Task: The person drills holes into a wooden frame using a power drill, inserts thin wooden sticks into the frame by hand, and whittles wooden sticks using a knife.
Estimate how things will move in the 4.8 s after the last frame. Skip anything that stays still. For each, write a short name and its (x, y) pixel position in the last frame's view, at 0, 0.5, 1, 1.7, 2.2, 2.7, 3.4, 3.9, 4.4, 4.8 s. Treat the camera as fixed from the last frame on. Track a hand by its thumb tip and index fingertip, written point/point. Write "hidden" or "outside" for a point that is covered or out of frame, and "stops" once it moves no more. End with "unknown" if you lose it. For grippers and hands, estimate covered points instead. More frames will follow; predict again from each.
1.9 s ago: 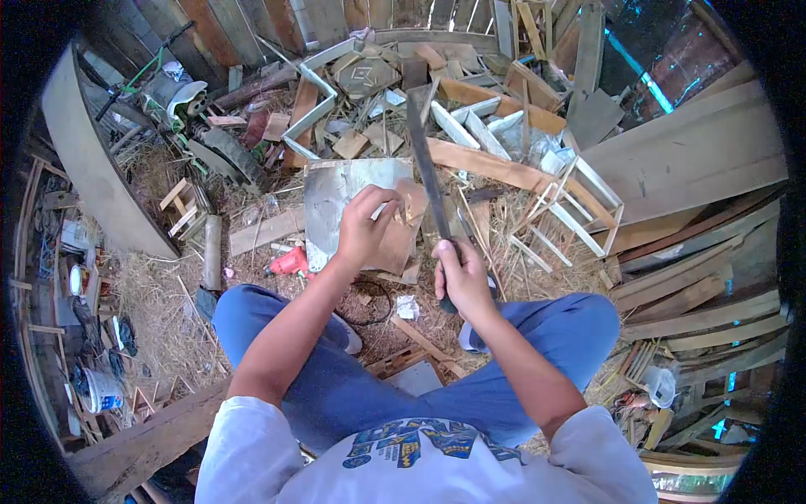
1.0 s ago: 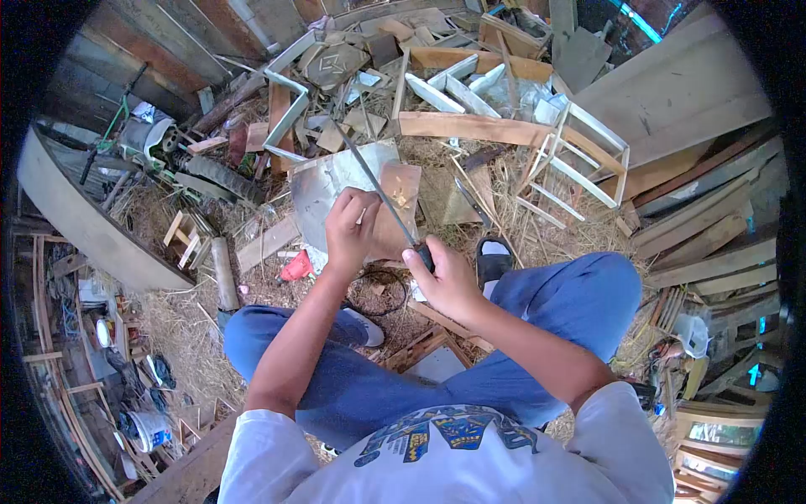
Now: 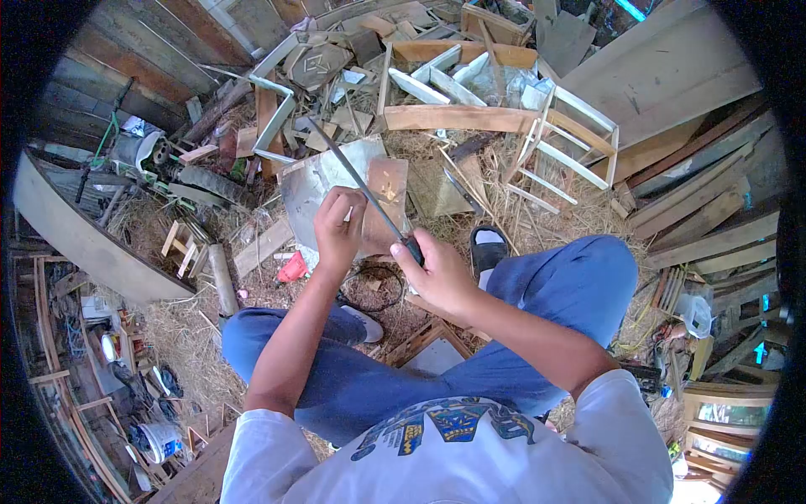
thin wooden stick: (373, 195) (372, 196) (374, 197) (374, 198) (375, 199) (375, 198) (375, 199) (374, 191) (388, 135) (402, 84)
left hand: (361, 204)/(359, 203) (361, 203)/(358, 204) (361, 203)/(359, 204) (361, 204)/(358, 204) (360, 203)/(357, 204) (361, 203)/(360, 204) (362, 202)/(358, 206) (362, 204)/(361, 200) (390, 128)/(386, 124) (406, 131)/(405, 116)
right hand: (393, 248)/(411, 252) (392, 251)/(411, 253) (393, 249)/(409, 252) (394, 251)/(410, 251) (393, 252)/(408, 248) (394, 249)/(412, 253) (401, 236)/(419, 248) stops

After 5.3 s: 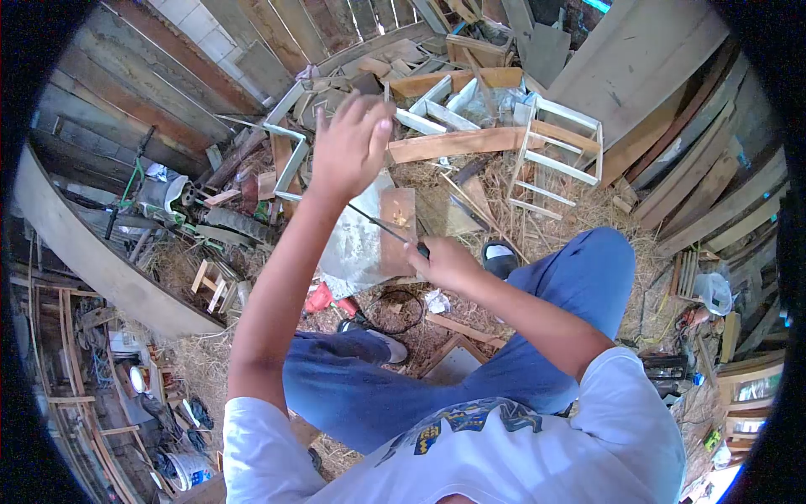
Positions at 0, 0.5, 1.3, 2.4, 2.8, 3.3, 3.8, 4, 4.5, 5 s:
long knife with black handle: (370, 218) (375, 218) (384, 235) (372, 235) (371, 233) (376, 231) (406, 230) (406, 227) (404, 216) (392, 206)
thin wooden stick: (388, 101) (390, 109) (394, 121) (391, 227) (387, 224) (384, 220) (379, 213) (381, 209) (373, 195) (368, 199)
left hand: (386, 123)/(386, 113) (392, 124)/(401, 113) (399, 172)/(412, 154) (363, 242)/(359, 242) (363, 239)/(360, 239) (360, 244)/(360, 239) (361, 232)/(359, 221) (359, 227)/(357, 218) (359, 204)/(358, 196) (343, 204)/(340, 203)
right hand: (407, 251)/(421, 256) (407, 245)/(429, 257) (411, 254)/(428, 260) (406, 259)/(428, 265) (405, 256)/(426, 264) (410, 254)/(425, 258) (432, 249)/(447, 260) (432, 244)/(444, 257) (431, 238)/(442, 247) (415, 224)/(430, 240)

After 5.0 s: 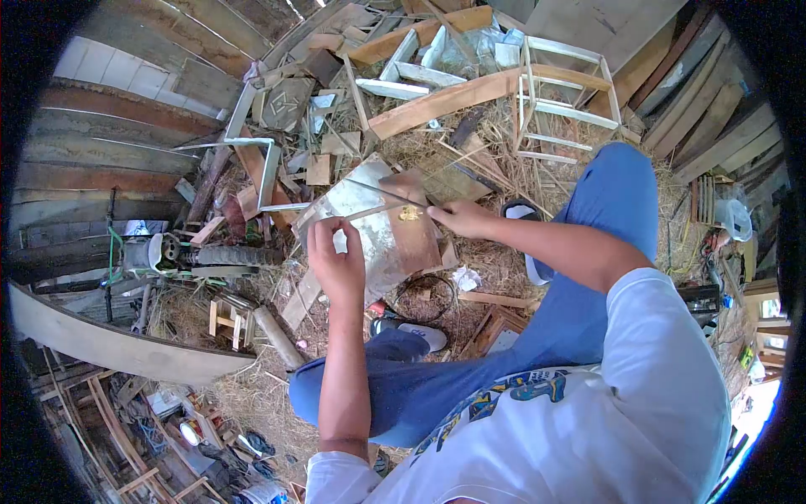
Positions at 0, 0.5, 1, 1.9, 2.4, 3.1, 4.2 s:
long knife with black handle: (395, 197) (349, 208) (345, 224) (358, 221) (350, 233) (361, 227) (371, 234)
left hand: (346, 226)/(341, 226) (367, 226)/(360, 227) (373, 241)/(366, 239) (364, 245)/(360, 247) (355, 241)/(351, 247) (351, 248)/(349, 253) (352, 250)/(349, 255)
right hand: (428, 212)/(448, 222) (398, 230)/(413, 234) (401, 244)/(417, 243) (405, 239)/(416, 238) (402, 241)/(420, 238) (416, 238)/(436, 237) (430, 247)/(448, 250)

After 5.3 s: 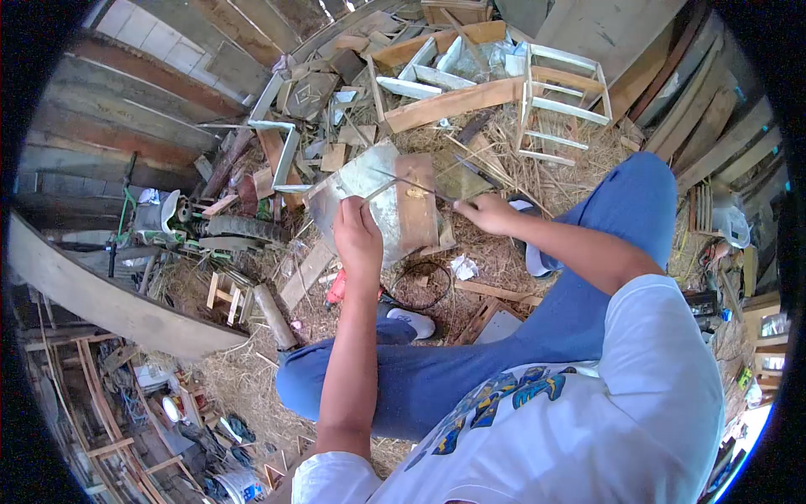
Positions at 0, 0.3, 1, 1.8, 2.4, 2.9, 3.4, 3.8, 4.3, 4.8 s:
long knife with black handle: (422, 188) (438, 189) (444, 192) (453, 196) (448, 201) (407, 145) (394, 125) (396, 132) (394, 140) (391, 144)
thin wooden stick: (382, 189) (389, 191) (392, 189) (405, 174) (393, 184) (344, 162) (374, 160) (399, 158) (409, 152) (414, 153)
left hand: (364, 205)/(362, 204) (367, 206)/(365, 206) (365, 194)/(362, 198) (377, 162)/(370, 162) (373, 176)/(361, 173) (339, 170)/(329, 165) (376, 163)/(366, 160) (387, 162)/(379, 158) (401, 165)/(396, 159) (403, 169)/(400, 161)
right hand: (456, 207)/(473, 216) (468, 204)/(489, 223) (461, 204)/(478, 209) (461, 199)/(475, 218) (460, 201)/(475, 225) (430, 146)/(446, 184) (422, 136)/(434, 173) (434, 153)/(447, 185) (432, 163)/(449, 193) (429, 167)/(446, 191)

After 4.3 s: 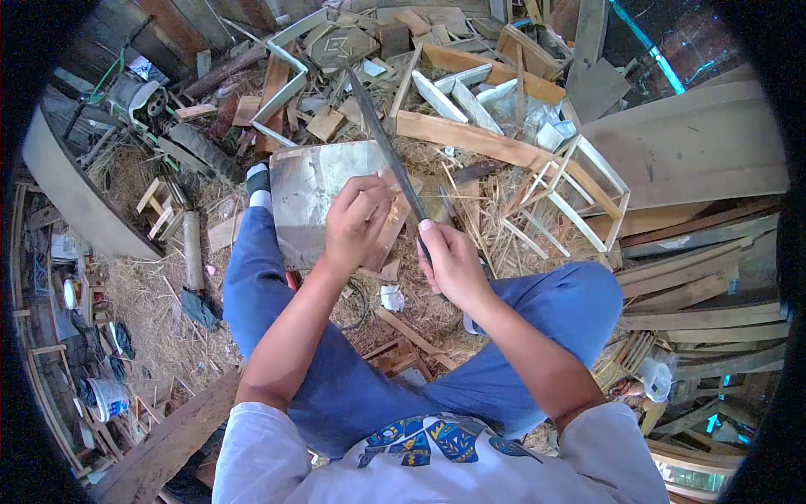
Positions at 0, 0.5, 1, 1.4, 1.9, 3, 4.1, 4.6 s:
long knife with black handle: (398, 170) (392, 172) (391, 171) (392, 173) (381, 183) (386, 190) (392, 182) (389, 166)
thin wooden stick: (405, 192) (410, 196) (411, 197) (412, 199) (405, 195) (442, 77) (455, 63) (455, 48)
left hand: (389, 199)/(388, 193) (389, 205)/(391, 197) (389, 208)/(391, 200) (389, 209)/(391, 201) (386, 211)/(389, 204) (438, 114)/(443, 94) (465, 115)/(467, 93) (447, 108)/(444, 98)
right hand: (423, 221)/(422, 257) (418, 223)/(420, 254) (417, 224)/(417, 256) (416, 227)/(417, 256) (410, 232)/(419, 244) (407, 225)/(416, 244) (412, 208)/(419, 224) (409, 209)/(418, 236)

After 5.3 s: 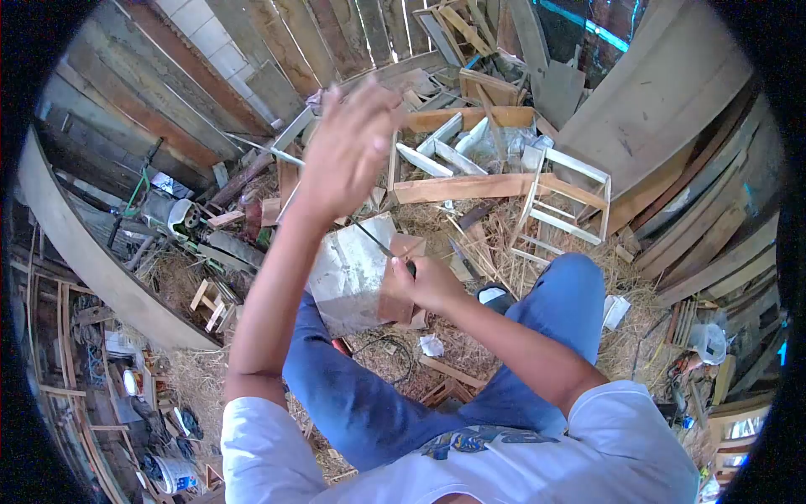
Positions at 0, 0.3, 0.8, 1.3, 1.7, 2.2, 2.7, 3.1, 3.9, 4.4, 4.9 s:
long knife with black handle: (373, 239) (377, 253) (363, 247) (356, 250) (360, 250) (356, 253) (378, 260) (392, 259) (391, 259) (398, 269) (405, 271)
thin wooden stick: (393, 157) (401, 151) (390, 254) (391, 254) (396, 252) (390, 253) (389, 255) (378, 263) (367, 263) (368, 274) (348, 276)
left hand: (391, 143)/(401, 126) (387, 176)/(393, 163) (368, 267)/(364, 260) (366, 266)/(362, 264) (369, 266)/(365, 263) (366, 268)/(363, 265) (365, 269)/(362, 268) (357, 267)/(356, 263) (342, 267)/(339, 267) (343, 284)/(339, 286) (307, 283)/(307, 284)
right hand: (394, 263)/(407, 268) (399, 274)/(412, 284) (393, 276)/(412, 288) (389, 277)/(405, 285) (391, 278)/(410, 285) (389, 281)/(406, 284) (400, 282)/(417, 291) (416, 278)/(432, 287) (408, 282)/(421, 290) (421, 295)/(429, 303) (426, 296)/(434, 299)

